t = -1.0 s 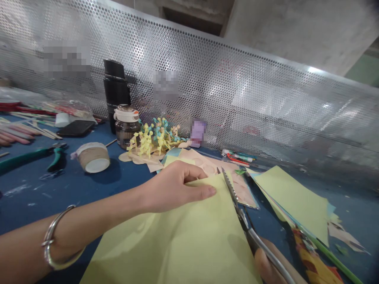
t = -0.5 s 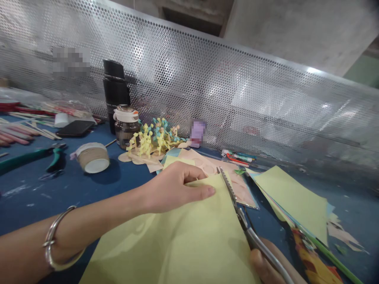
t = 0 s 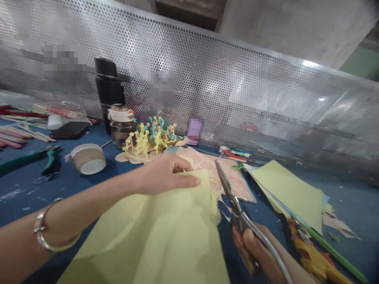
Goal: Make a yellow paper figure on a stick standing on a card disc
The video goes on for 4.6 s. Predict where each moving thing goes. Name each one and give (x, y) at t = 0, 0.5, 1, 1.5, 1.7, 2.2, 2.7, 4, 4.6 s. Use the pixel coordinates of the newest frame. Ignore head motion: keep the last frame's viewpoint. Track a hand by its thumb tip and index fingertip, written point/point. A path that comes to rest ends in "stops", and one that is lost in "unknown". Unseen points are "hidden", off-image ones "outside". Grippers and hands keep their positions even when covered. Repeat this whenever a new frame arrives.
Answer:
large yellow paper sheet: (153, 235) (123, 223) (137, 202) stops
metal scissors: hidden (252, 186) (252, 194) stops
narrow yellow paper strip: hidden (204, 246) (205, 245) (193, 229) (195, 231) (193, 234) (235, 258) (208, 199) (211, 213)
left hand: (198, 182)/(179, 187) (160, 179)/(153, 178) (231, 226)/(209, 219) (220, 208)/(213, 216) (221, 212)/(218, 219) (213, 206)/(221, 197) (226, 236)/(229, 205) (217, 206)/(209, 195) (222, 210)/(218, 221)

